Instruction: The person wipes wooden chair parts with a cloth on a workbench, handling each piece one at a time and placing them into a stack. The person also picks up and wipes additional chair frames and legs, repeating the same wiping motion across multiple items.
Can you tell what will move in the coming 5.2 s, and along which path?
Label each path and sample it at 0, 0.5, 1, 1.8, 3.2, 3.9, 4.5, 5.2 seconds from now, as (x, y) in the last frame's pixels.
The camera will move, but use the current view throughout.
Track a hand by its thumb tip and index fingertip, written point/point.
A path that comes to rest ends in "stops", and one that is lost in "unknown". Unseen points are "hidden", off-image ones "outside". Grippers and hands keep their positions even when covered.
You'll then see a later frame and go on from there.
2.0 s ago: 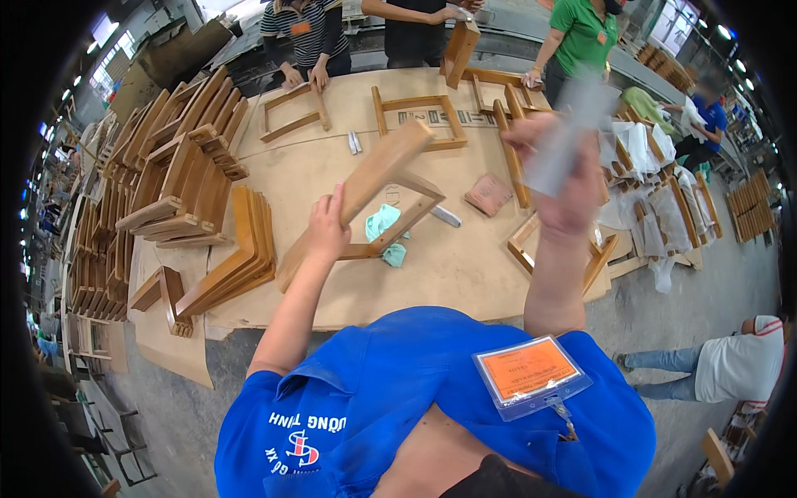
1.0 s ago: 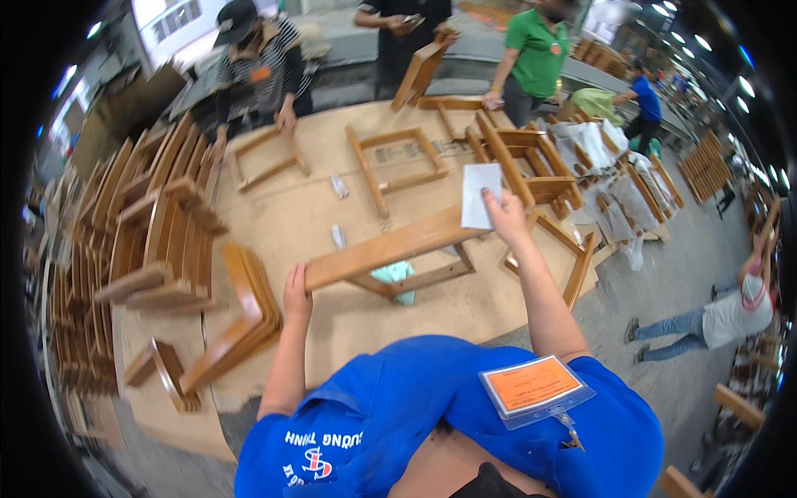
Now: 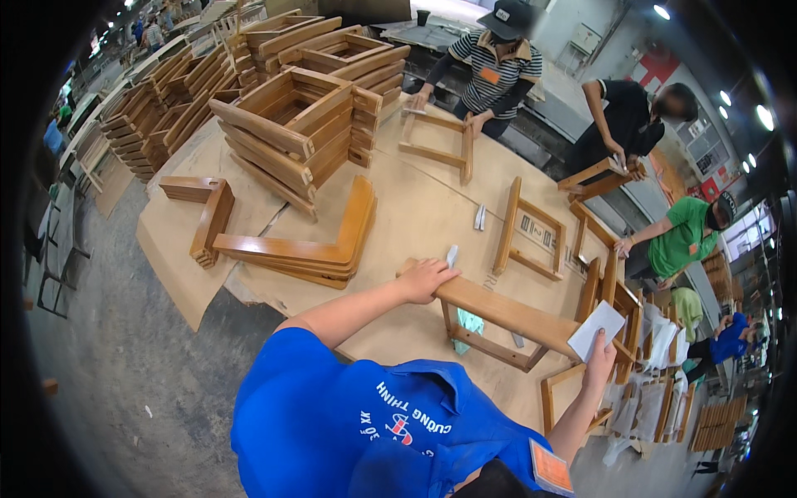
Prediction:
wooden chair side frame: (504, 321) (504, 318) (512, 321) (478, 133) (297, 94) (297, 93) (293, 91) (329, 102)
gray sandpaper sheet: (596, 331) (587, 349) (555, 334) (619, 292) (474, 413) (467, 427) (466, 416) (472, 407)
left hand: (433, 295)/(458, 271) (441, 311)/(423, 279) (506, 391)/(511, 383) (439, 227)/(454, 203) (298, 113)/(296, 104) (298, 114)/(296, 103) (298, 118)/(300, 97) (361, 130)/(358, 107)
right hand: (602, 331)/(593, 327) (594, 351)/(596, 348) (556, 342)/(559, 339) (626, 299)/(616, 273) (477, 408)/(468, 412) (469, 422)/(465, 430) (465, 414)/(463, 425) (473, 403)/(468, 400)

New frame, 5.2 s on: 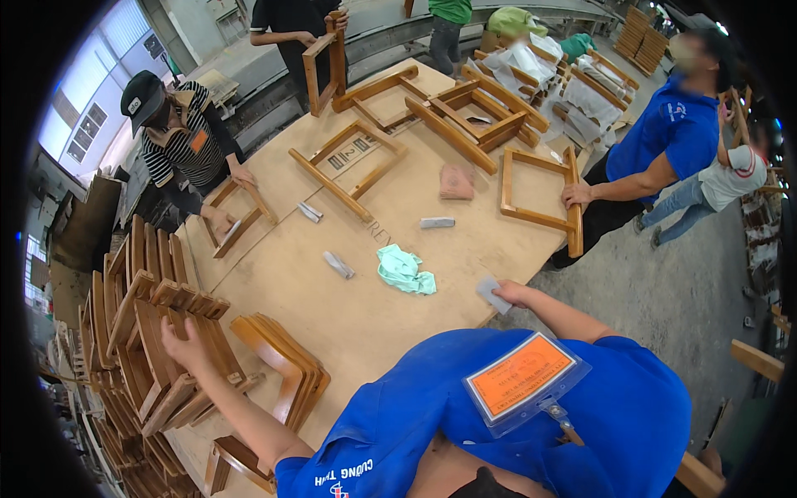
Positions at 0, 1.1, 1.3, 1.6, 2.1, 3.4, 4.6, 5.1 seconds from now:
gray sandpaper sheet: (494, 294) (494, 186) (497, 179) (506, 165) (501, 141) (448, 240) (405, 283) (418, 267)
wooden chair side frame: (350, 162) (350, 162) (350, 162) (350, 162) (350, 162) (361, 171) (422, 205) (435, 203)
left hand: (185, 322)/(165, 318) (430, 309)/(417, 299) (426, 314)/(413, 305) (428, 310)/(416, 301) (428, 311)/(418, 303) (386, 204)/(376, 200) (382, 228)/(386, 242) (409, 203)/(412, 215)
right hand: (491, 292)/(487, 293) (488, 182)/(484, 186) (490, 173)/(488, 177) (499, 149)/(504, 156) (482, 134)/(508, 146) (445, 235)/(444, 236) (415, 290)/(397, 278) (428, 284)/(408, 264)

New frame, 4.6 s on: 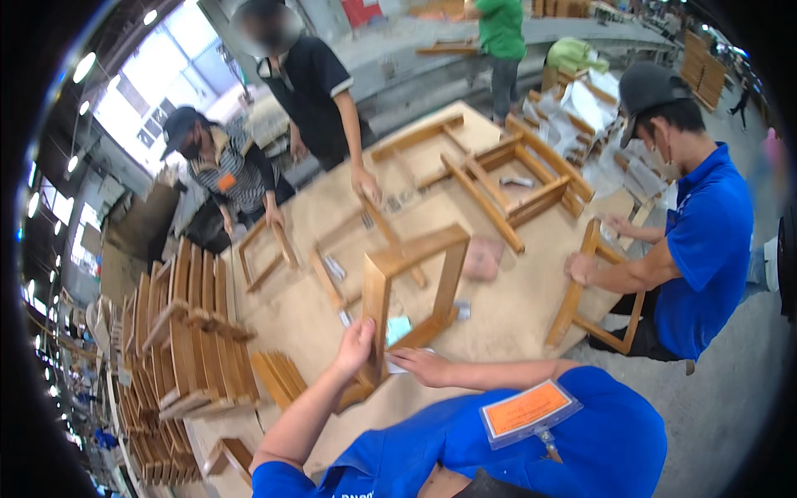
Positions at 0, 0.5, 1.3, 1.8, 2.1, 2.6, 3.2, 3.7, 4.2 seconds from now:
gray sandpaper sheet: (398, 362) (413, 351) (421, 347) (424, 348) (436, 332) (422, 352) (405, 377) (404, 367) (406, 364)
wooden chair side frame: (408, 305) (415, 311) (408, 317) (414, 331) (414, 339) (420, 336) (421, 332) (418, 325) (417, 325)
left hand: (370, 319)/(376, 330) (393, 303)/(400, 311) (406, 293)/(415, 296) (406, 313)/(416, 318) (407, 332)/(416, 336) (399, 344)/(412, 347) (391, 344)/(405, 354) (383, 335)/(398, 347) (387, 334)/(402, 348)
right hand: (407, 370)/(392, 357) (420, 368)/(404, 346) (437, 359)/(415, 344) (434, 354)/(413, 349) (434, 345)/(420, 340) (413, 356)/(401, 349) (414, 378)/(400, 367) (419, 374)/(396, 366) (414, 368)/(394, 363)

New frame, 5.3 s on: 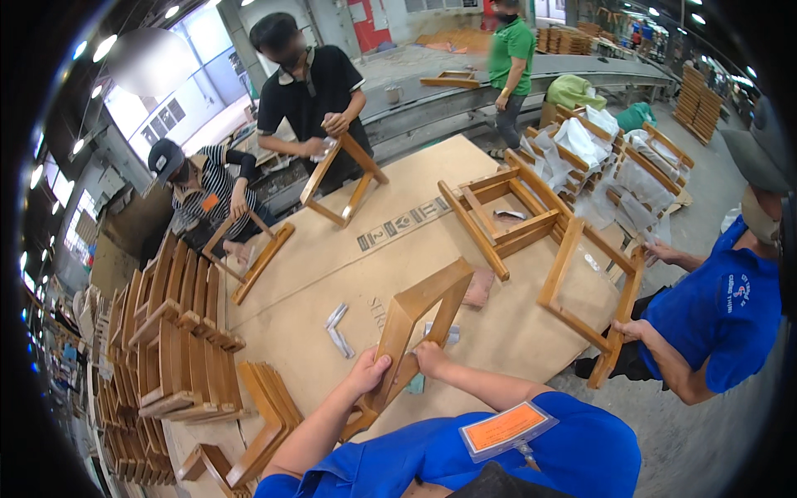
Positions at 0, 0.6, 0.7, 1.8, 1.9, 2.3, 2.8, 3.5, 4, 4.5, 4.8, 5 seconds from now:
gray sandpaper sheet: hidden hidden hidden (414, 337) (403, 340) (405, 340) (440, 310) (403, 355) (422, 348) (418, 355) (449, 330) (427, 332)
wooden chair side frame: (413, 339) (406, 332) (406, 331) (349, 375) (353, 377) (368, 376) (327, 378) (285, 402) (294, 391) (296, 390) (294, 395) (294, 397)
left hand: (389, 356)/(396, 358) (375, 350)/(384, 360) (376, 350)/(384, 360) (292, 387)/(298, 382) (273, 386)/(279, 384) (397, 376)/(376, 352) (308, 359)/(298, 352) (278, 378)/(271, 382) (286, 369)/(278, 374) (286, 367)/(279, 375) (286, 375)/(280, 377) (294, 379)/(286, 379)
right hand: (411, 363)/(410, 360) (394, 386)/(382, 377) (391, 389)/(379, 380) (414, 327)/(409, 324) (403, 336)/(399, 331) (406, 340)/(404, 337) (449, 321)/(438, 303) (411, 367)/(388, 363) (420, 364)/(400, 352) (421, 369)/(403, 358) (457, 336)/(438, 324) (438, 343)/(416, 335)

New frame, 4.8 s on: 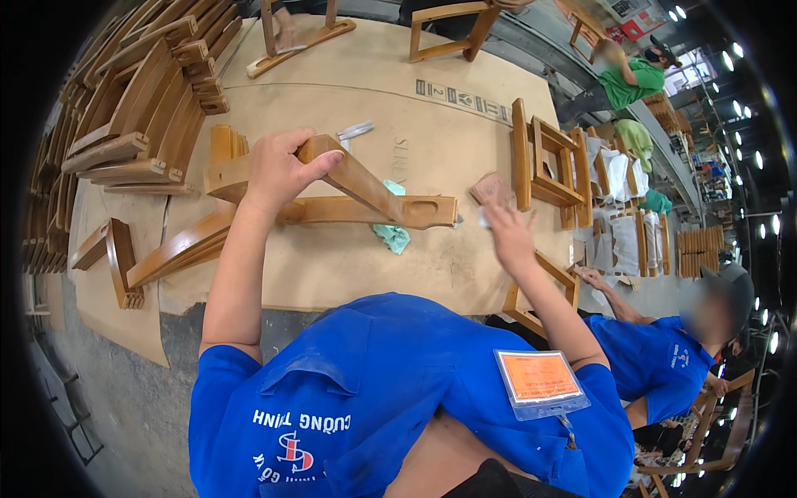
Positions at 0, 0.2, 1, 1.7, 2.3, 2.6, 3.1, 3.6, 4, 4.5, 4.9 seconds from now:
gray sandpaper sheet: (486, 218) (475, 206) (419, 226) (401, 254) (394, 248) (386, 244) (393, 248) (389, 248) (410, 254) (406, 263) (423, 274)
wooden chair side frame: (326, 187) (329, 189) (319, 213) (374, 245) (380, 240) (383, 239) (384, 239) (394, 247) (402, 260) (390, 261) (408, 261)
left hand: (341, 157)/(316, 156) (353, 167)/(327, 162) (341, 208)/(309, 190) (423, 299)/(405, 272) (423, 286)/(400, 273) (425, 286)/(401, 273) (424, 283)/(400, 272) (407, 277)/(388, 266) (396, 261)/(380, 249) (390, 252)/(380, 238) (407, 260)/(417, 226)
right hand: (488, 228)/(480, 206) (476, 222)/(465, 202) (420, 244)/(409, 229) (401, 249)/(398, 238) (389, 259)/(391, 237) (387, 257)/(391, 235) (387, 258)/(389, 236) (383, 264)/(389, 242) (393, 246)/(396, 237) (393, 249)/(398, 241) (423, 281)/(428, 274)

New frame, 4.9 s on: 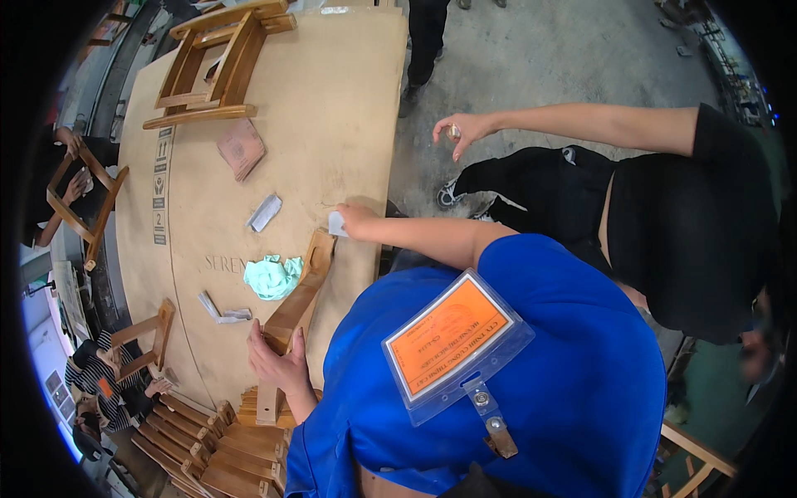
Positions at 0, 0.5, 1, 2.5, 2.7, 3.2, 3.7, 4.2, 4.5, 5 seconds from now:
gray sandpaper sheet: (337, 224) (369, 217) hidden (421, 216) (424, 206) (402, 189) (305, 226) (255, 267) (261, 253) (310, 234)
wooden chair side frame: (293, 324) (277, 333) (275, 326) (275, 326) (240, 334) (244, 301) (270, 313) (265, 322) (258, 336) (250, 323)
left hand: (292, 326)/(256, 322) (268, 305)/(231, 295) (272, 301)/(234, 293) (267, 342)/(267, 336) (195, 364)/(209, 361) (192, 350)/(193, 335) (231, 362)/(232, 342) (262, 372)/(282, 353) (264, 319)/(230, 312) (245, 314)/(230, 317)
right hand: (345, 226)/(339, 215) (378, 217)/(369, 212) (395, 221)/(393, 218) (423, 210)/(418, 208) (424, 198)/(419, 195) (396, 182)/(385, 173) (304, 223)/(280, 224) (267, 270)/(237, 260) (279, 251)/(251, 252) (319, 231)/(305, 238)

